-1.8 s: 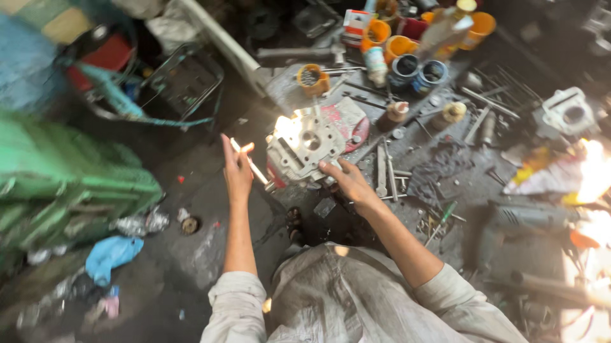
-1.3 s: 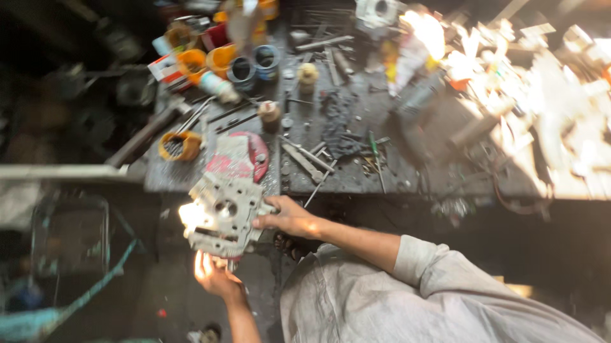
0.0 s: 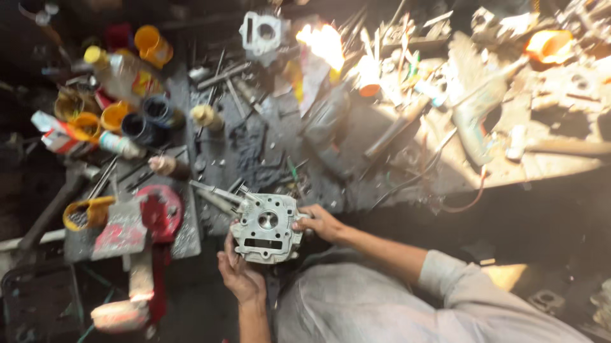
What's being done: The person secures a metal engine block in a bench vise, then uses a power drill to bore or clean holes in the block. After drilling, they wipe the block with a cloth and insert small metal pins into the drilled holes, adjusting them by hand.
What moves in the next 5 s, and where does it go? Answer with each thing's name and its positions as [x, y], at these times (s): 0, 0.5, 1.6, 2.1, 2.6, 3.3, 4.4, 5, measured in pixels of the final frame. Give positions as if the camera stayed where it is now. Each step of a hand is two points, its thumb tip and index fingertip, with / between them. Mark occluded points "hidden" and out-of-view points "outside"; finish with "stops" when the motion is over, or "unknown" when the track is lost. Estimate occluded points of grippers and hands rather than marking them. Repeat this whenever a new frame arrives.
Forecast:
metal engine cylinder head: [266, 227] [282, 196] [279, 186] [287, 187] [293, 188] [292, 183] [297, 185] [297, 186]
grey corded power drill: [477, 110] [477, 110] [522, 118] [462, 204] [389, 230] [381, 226] [385, 242] [381, 235]
left hand: [219, 252]/[234, 224] [270, 189]/[250, 175] [280, 200]/[270, 171] [300, 179]/[291, 160] [309, 179]/[304, 162] [302, 171]/[295, 157] [313, 179]/[307, 163] [310, 178]/[304, 162]
right hand: [294, 224]/[290, 225] [361, 178]/[361, 165] [499, 139]/[512, 124] [489, 272]/[468, 250] [433, 277]/[410, 249] [422, 268]/[400, 249] [422, 289]/[400, 266] [419, 288]/[400, 271]

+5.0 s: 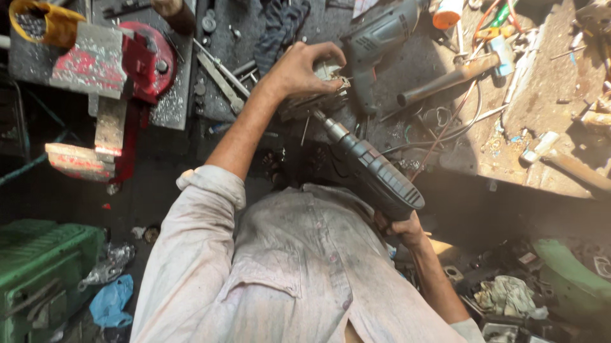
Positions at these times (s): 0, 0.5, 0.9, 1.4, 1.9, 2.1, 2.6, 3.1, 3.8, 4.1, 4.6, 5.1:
grey corded power drill: [379, 174] [380, 177] [381, 184] [383, 179] [384, 180] [379, 180] [380, 182] [381, 181] [381, 179] [378, 179] [395, 194] [433, 187]
left hand: [339, 85]/[340, 64] [340, 85]/[340, 64] [339, 83]/[338, 63] [339, 85]/[339, 65] [340, 85]/[340, 64] [340, 84]/[340, 65] [341, 86]/[340, 67] [340, 84]/[342, 66] [340, 84]/[342, 64] [339, 83]/[339, 65] [309, 101]/[280, 60] [304, 108]/[288, 74]
right hand: [391, 232]/[379, 213] [389, 233]/[384, 225] [388, 236]/[384, 229] [392, 236]/[380, 217] [394, 239]/[380, 217] [389, 238]/[380, 219] [389, 238]/[379, 220] [392, 238]/[378, 214] [386, 234]/[380, 219] [379, 233]/[376, 213] [397, 252]/[400, 225] [403, 246]/[408, 228]

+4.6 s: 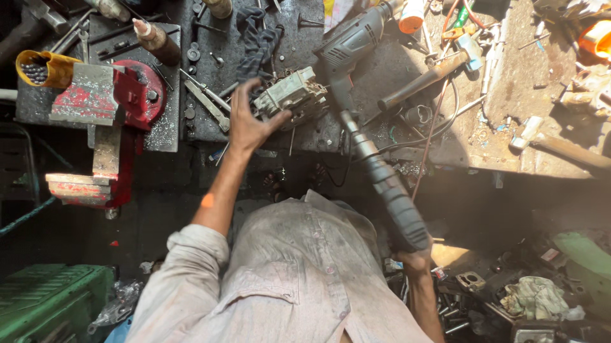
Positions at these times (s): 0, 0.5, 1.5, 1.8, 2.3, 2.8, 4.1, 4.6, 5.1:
metal engine cylinder head: [289, 97] [291, 98] [267, 96] [285, 87] [308, 91] [311, 96] stops
grey corded power drill: [390, 195] [424, 183] [406, 182] [399, 178] [377, 180] [379, 185] [382, 179] [379, 184] [356, 192]
left hand: [291, 113]/[259, 78] [286, 119]/[267, 90] [266, 73]/[242, 53] [292, 74]/[281, 41] [322, 83]/[326, 82] [326, 87]/[327, 85] stops
right hand: [399, 253]/[398, 226] [403, 246]/[406, 227] [400, 245]/[401, 211] [403, 242]/[400, 208] [388, 234]/[381, 214] [387, 238]/[380, 227] [395, 237]/[382, 217] [386, 237]/[380, 226] [370, 243]/[366, 208]

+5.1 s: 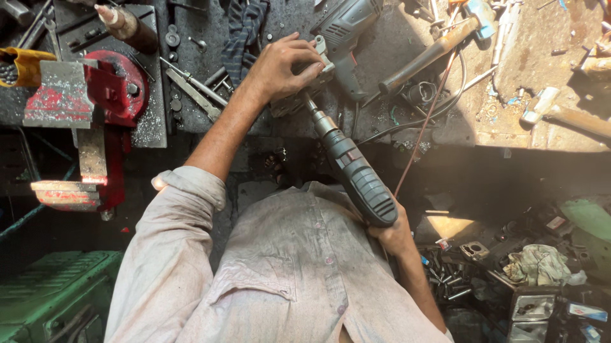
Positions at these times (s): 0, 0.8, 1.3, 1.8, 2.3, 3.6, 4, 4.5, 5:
grey corded power drill: [359, 176] [339, 186] [340, 186] [338, 186] [357, 187] [347, 182] [351, 181] [363, 174] [374, 168]
left hand: [321, 67]/[321, 64] [322, 65]/[322, 64] [323, 65]/[323, 64] [325, 63]/[325, 63] [320, 59]/[321, 57] [325, 62]/[324, 59] [324, 58]/[323, 57] [323, 59]/[326, 45] [322, 58]/[319, 55]
right hand: [374, 229]/[369, 193] [343, 227]/[359, 186] [341, 229]/[360, 188] [342, 228]/[361, 186] [360, 224]/[380, 193] [351, 218]/[366, 177] [358, 221]/[365, 176] [378, 229]/[369, 199] [387, 228]/[371, 207]

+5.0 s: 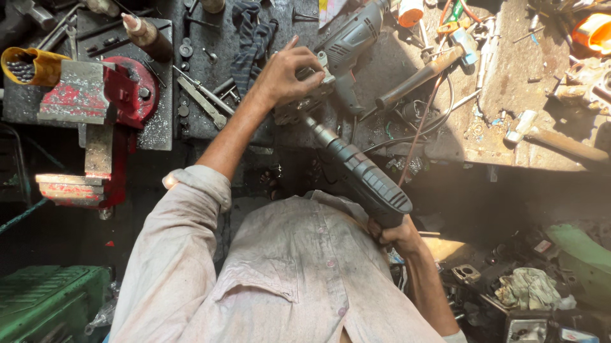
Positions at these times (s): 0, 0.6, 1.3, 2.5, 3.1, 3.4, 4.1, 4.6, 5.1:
metal engine cylinder head: [305, 88] [306, 86] [307, 88] [273, 80] [282, 91] [270, 112] stops
grey corded power drill: [370, 179] [390, 190] [431, 183] [402, 180] [383, 188] [376, 191] [350, 201] [388, 202] [492, 118]
left hand: [324, 75]/[322, 72] [333, 81]/[324, 45] [298, 111]/[281, 61] [232, 108]/[232, 119] [289, 72]/[267, 45] [265, 110]/[242, 83] [283, 118]/[255, 84] [272, 118]/[253, 96] [276, 113]/[255, 89]
right hand: [383, 238]/[368, 217] [407, 249]/[397, 217] [415, 248]/[425, 210] [399, 245]/[397, 214] [392, 247]/[399, 193] [393, 245]/[387, 198] [366, 246]/[366, 193] [403, 260]/[413, 204] [476, 148]/[516, 116]

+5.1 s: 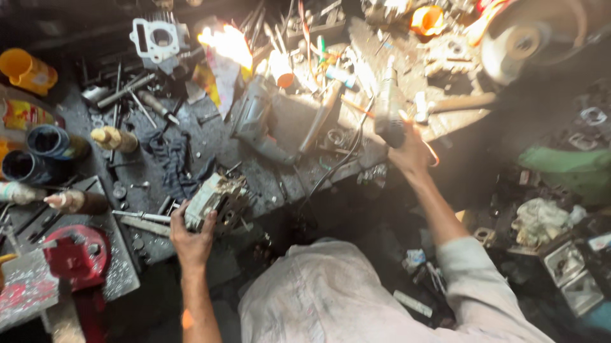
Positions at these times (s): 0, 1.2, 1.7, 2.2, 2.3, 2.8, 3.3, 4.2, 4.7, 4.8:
metal engine cylinder head: [216, 202] [213, 208] [211, 210] [196, 215] [202, 227] [211, 268] [79, 310] [120, 296] [102, 291] [97, 292]
grey corded power drill: [390, 116] [399, 95] [397, 100] [397, 100] [397, 100] hidden hidden hidden hidden hidden
left hand: [215, 206]/[188, 196] [220, 213]/[179, 203] [217, 214]/[181, 201] [200, 234]/[164, 227] [207, 250]/[174, 243] [196, 305]/[169, 292] outside outside outside [199, 330]/[199, 313]
right hand: [391, 144]/[403, 108] [396, 130]/[400, 92] [350, 156]/[350, 137] [300, 203]/[281, 185] [283, 201]/[265, 181] [233, 261]/[211, 236] [96, 304]/[95, 282] [128, 304]/[128, 285] [114, 301]/[113, 282] [111, 303]/[107, 284]

